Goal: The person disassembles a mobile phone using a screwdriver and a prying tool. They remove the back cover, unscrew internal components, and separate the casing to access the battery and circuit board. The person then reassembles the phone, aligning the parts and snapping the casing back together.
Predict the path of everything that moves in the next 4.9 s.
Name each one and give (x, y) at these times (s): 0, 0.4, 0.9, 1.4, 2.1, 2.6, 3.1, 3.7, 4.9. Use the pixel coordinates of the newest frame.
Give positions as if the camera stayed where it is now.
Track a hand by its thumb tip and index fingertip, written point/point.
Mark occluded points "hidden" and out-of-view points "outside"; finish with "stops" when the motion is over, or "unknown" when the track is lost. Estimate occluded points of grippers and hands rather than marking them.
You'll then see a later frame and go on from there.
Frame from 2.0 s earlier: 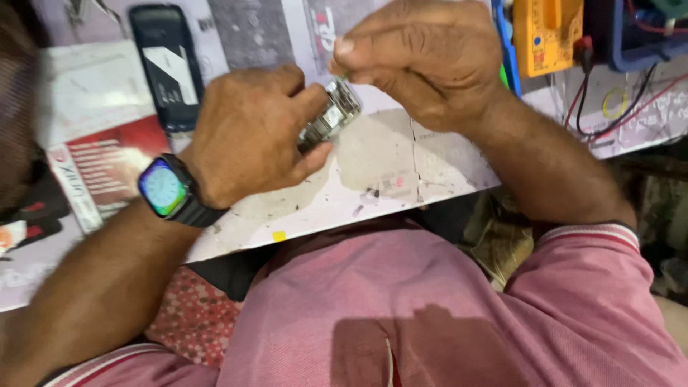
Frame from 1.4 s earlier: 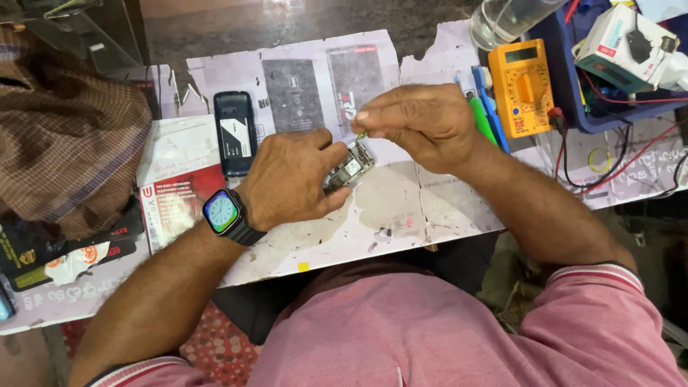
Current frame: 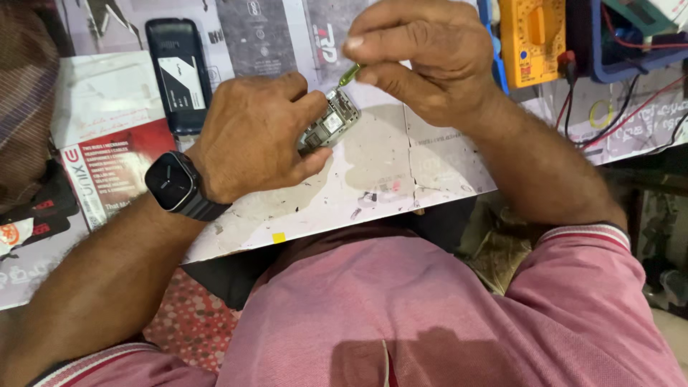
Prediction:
yellow-green precision screwdriver: (356, 70) (357, 69) (358, 65) (356, 58) (352, 55) (354, 50) (357, 44) (360, 44) (355, 59)
left hand: (324, 153)/(313, 111) (327, 153)/(314, 109) (327, 152)/(315, 107) (330, 144)/(309, 105) stops
right hand: (358, 75)/(357, 51) (362, 74)/(358, 51) (361, 69)/(357, 49) (361, 66)/(366, 40) (354, 61)/(353, 33) (353, 61)/(349, 32) (359, 45)/(353, 21) (371, 38)/(368, 17) (352, 71)/(355, 39)

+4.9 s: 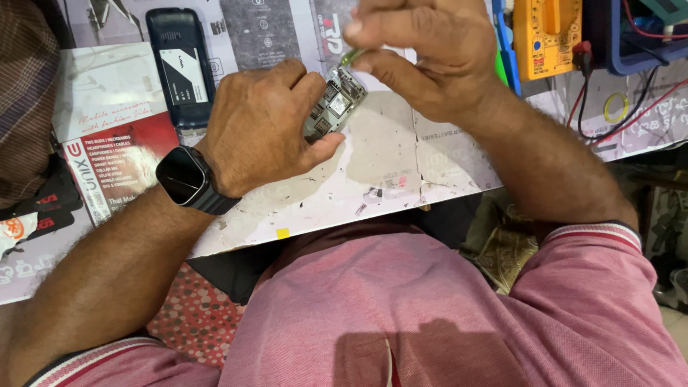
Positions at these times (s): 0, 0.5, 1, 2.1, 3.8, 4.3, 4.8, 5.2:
small keypad phone with exposed grey back: (327, 113) (327, 113) (327, 113) (302, 59) (310, 136) (310, 136) (310, 136) (321, 132)
yellow-green precision screwdriver: (360, 51) (367, 52) (370, 33) (382, 21) hidden hidden (389, 20) (401, 13)
left hand: (337, 139)/(310, 98) (338, 138)/(311, 95) (337, 140)/(312, 93) (291, 75)/(291, 45) (254, 33)/(246, 35) (150, 19)/(139, 38) (204, 65)/(182, 51) (326, 162)/(330, 120)
right hand: (356, 63)/(360, 29) (356, 68)/(365, 31) (377, 23)/(372, 18) outside/(431, 38) unknown

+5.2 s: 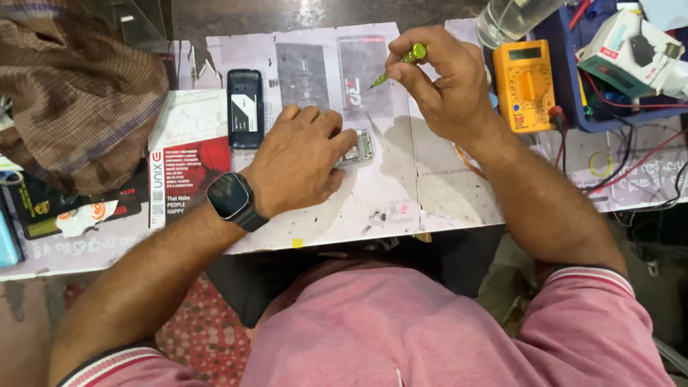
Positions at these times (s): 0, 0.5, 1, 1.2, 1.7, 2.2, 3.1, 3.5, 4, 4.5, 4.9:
yellow-green precision screwdriver: (398, 67) (387, 86) (394, 97) (395, 94) (395, 95) (379, 105) (379, 108) (376, 106) (380, 104) (383, 100) (402, 101)
left hand: (341, 174)/(348, 142) (345, 157)/(341, 121) (347, 155)/(338, 123) (346, 156)/(338, 124) (347, 157)/(339, 123) (345, 157)/(335, 127) stops
right hand: (389, 69)/(399, 53) (390, 82)/(402, 81) (395, 105)/(415, 99) (395, 104)/(416, 99) (390, 104)/(410, 100) (383, 126)/(395, 102) (376, 132)/(388, 107) (376, 133)/(380, 106) (375, 127)/(387, 102) (388, 117)/(396, 107) (407, 115)/(414, 115)

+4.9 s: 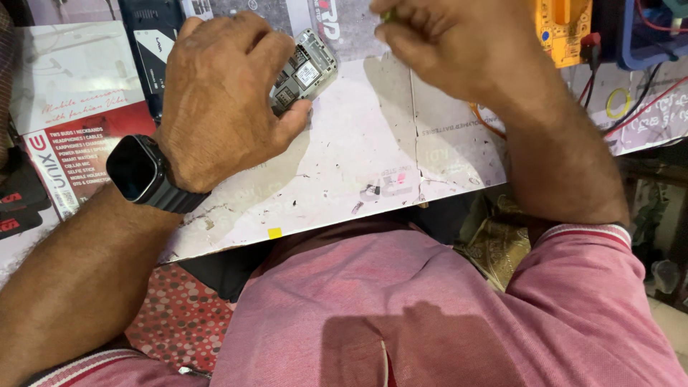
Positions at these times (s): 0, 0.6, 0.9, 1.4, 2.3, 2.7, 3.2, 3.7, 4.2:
small keypad phone with exposed grey back: (292, 84) (324, 73) (324, 27) (316, 50) (317, 62) (314, 61) (312, 67) (310, 68) (333, 57)
yellow-green precision screwdriver: (389, 15) (417, 31) (434, 42) (473, 65) stops
left hand: (300, 105)/(281, 58) (304, 94)/(307, 21) (301, 48)/outside (301, 57)/(274, 41) (311, 75)/(279, 55) (315, 74)/(281, 51) (293, 62)/(279, 55) (291, 65)/(274, 56) (311, 70)/outside
right hand: (392, 32)/(400, 33) (336, 80)/(347, 40) (361, 42)/outside (340, 95)/(290, 13) (344, 107)/(297, 29) (342, 98)/(292, 28) (338, 101)/(289, 34) (338, 99)/(290, 35) (331, 98)/(308, 10)

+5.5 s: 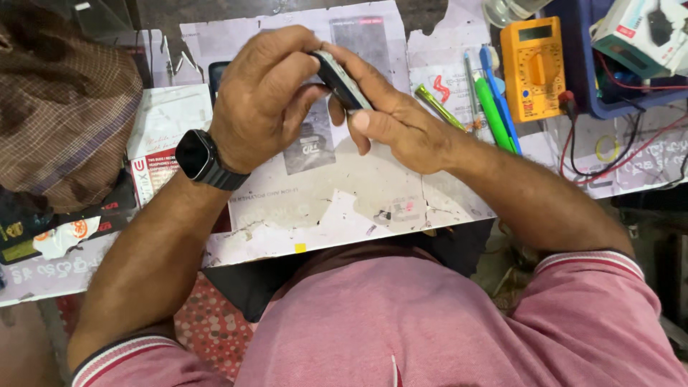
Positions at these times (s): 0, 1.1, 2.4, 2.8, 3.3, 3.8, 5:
small keypad phone with exposed grey back: (342, 83) (334, 106) (349, 117) (348, 117) (354, 118) (355, 121) (356, 101)
left hand: (323, 84)/(309, 67) (331, 105)/(306, 93) (324, 111)/(328, 93) (342, 128)/(345, 110) (351, 149)/(356, 112) (353, 157)/(355, 124) (338, 113)/(329, 57)
right hand: (358, 120)/(334, 51) (350, 132)/(326, 81) (361, 100)/(328, 83) (361, 100)/(328, 81) (361, 104)/(331, 81) (360, 103)/(330, 85) (357, 146)/(355, 60)

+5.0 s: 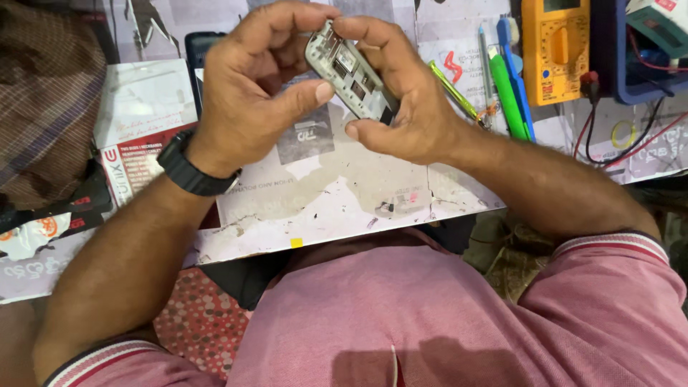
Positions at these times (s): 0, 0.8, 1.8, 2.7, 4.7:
small keypad phone with exposed grey back: (353, 77) (361, 90) (345, 90) (346, 95) (343, 99)
left hand: (331, 92)/(320, 24) (326, 115)/(321, 45) (329, 89)/(306, 77) (315, 88)/(317, 87) (327, 88)/(332, 71)
right hand: (354, 129)/(351, 28) (373, 121)/(364, 56) (368, 131)/(337, 57) (365, 121)/(330, 59) unknown

